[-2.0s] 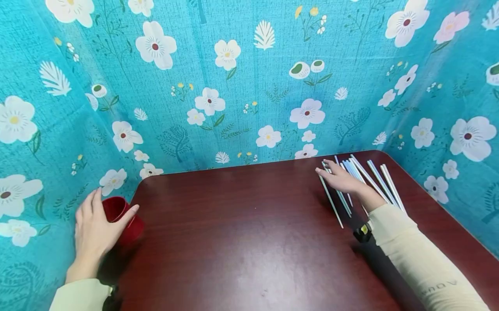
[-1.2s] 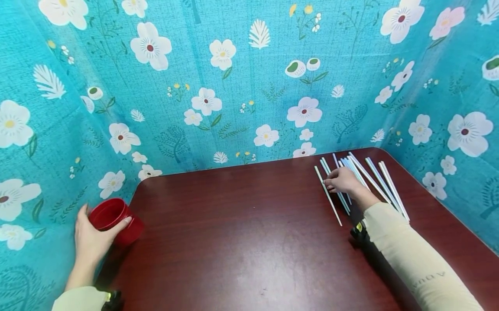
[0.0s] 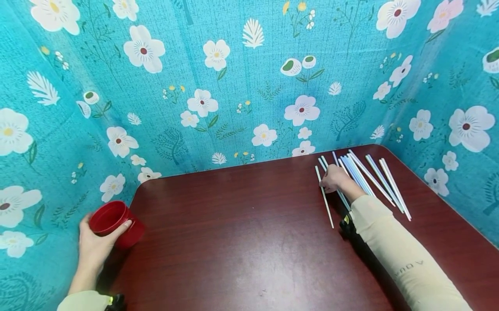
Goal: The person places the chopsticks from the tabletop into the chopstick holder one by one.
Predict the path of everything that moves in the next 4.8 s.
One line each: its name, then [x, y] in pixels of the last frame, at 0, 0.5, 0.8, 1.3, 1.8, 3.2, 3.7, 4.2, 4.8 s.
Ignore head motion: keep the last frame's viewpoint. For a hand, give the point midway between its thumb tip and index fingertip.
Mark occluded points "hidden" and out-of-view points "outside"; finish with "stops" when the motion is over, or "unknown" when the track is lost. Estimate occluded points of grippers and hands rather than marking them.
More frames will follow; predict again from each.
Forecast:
red cylindrical chopstick holder: [117, 224] [130, 218] [141, 214] [157, 210] [169, 207] [219, 195] [237, 192] [249, 192] [257, 193]
pale green chopstick: [324, 197] [323, 199] [323, 199] [325, 199] [324, 198] [304, 178] [300, 167] [288, 146] [271, 140]
left hand: [112, 216] [127, 213] [139, 210] [155, 204] [169, 200] [223, 187] [242, 185] [255, 184] [263, 185]
right hand: [327, 186] [326, 186] [325, 185] [326, 187] [327, 185] [309, 163] [305, 152] [294, 130] [276, 127]

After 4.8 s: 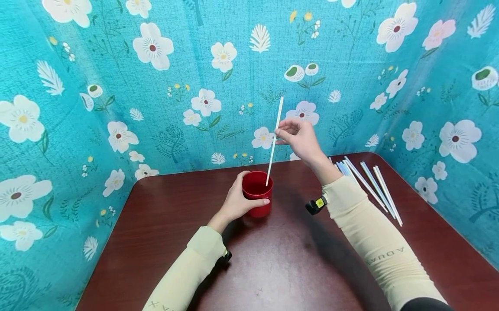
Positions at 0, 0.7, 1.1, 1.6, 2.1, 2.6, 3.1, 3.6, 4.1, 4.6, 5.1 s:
pale green chopstick: [274, 142] [267, 160] [265, 168] [264, 170] stops
right hand: [280, 129] [271, 150] [269, 158] [268, 163] [268, 162] [269, 162] [280, 155] [299, 154] [320, 162] [330, 173] [330, 174]

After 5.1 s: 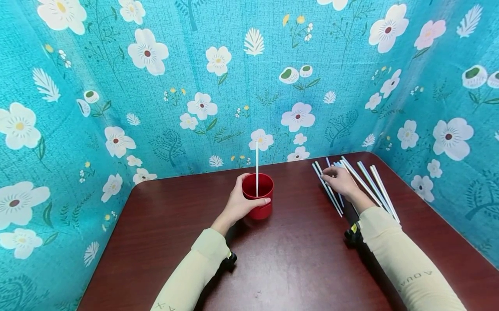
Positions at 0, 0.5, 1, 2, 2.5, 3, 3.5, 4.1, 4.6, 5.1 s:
pale blue chopstick: [327, 190] [323, 190] [319, 191] [316, 193] [316, 197] [316, 198] [316, 198] [311, 192] [306, 184] [294, 167]
right hand: [327, 175] [324, 176] [322, 179] [320, 186] [319, 188] [319, 189] [318, 188] [315, 180] [310, 172] [298, 156]

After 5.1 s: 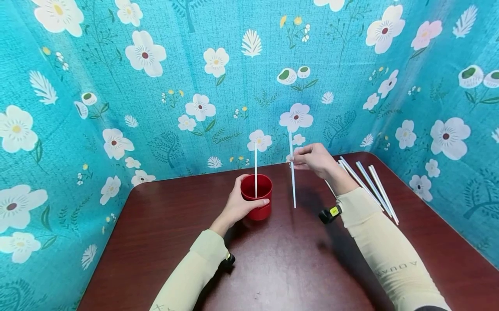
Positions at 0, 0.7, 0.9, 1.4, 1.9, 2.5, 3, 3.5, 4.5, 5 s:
pale blue chopstick: [292, 168] [277, 146] [274, 146] [271, 156] [265, 167] [254, 173] stops
right hand: [296, 156] [282, 136] [279, 136] [276, 148] [270, 162] [263, 171] [276, 163] [297, 155] [330, 166] [334, 175]

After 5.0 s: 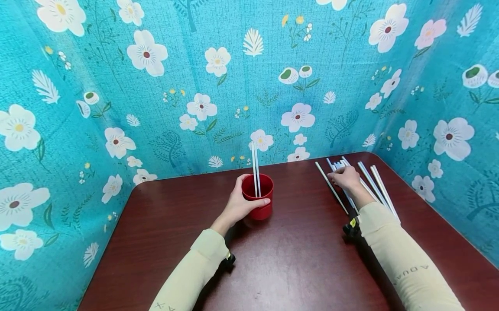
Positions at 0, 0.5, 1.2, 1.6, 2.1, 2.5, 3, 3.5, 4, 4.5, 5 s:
pale green chopstick: [331, 188] [328, 188] [324, 189] [322, 191] [323, 197] [322, 197] [323, 196] [316, 189] [309, 181] [300, 168] [289, 152]
right hand: [336, 175] [331, 181] [327, 185] [328, 188] [325, 192] [325, 192] [326, 193] [321, 184] [315, 175] [305, 162] [293, 149]

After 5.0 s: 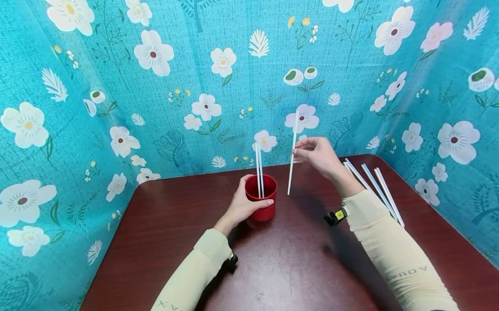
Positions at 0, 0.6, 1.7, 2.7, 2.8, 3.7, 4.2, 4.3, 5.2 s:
pale green chopstick: [293, 153] [285, 145] [271, 162] [264, 173] stops
right hand: [297, 150] [289, 143] [275, 164] [267, 171] [266, 173] [270, 172] [286, 162] [292, 160] [331, 164]

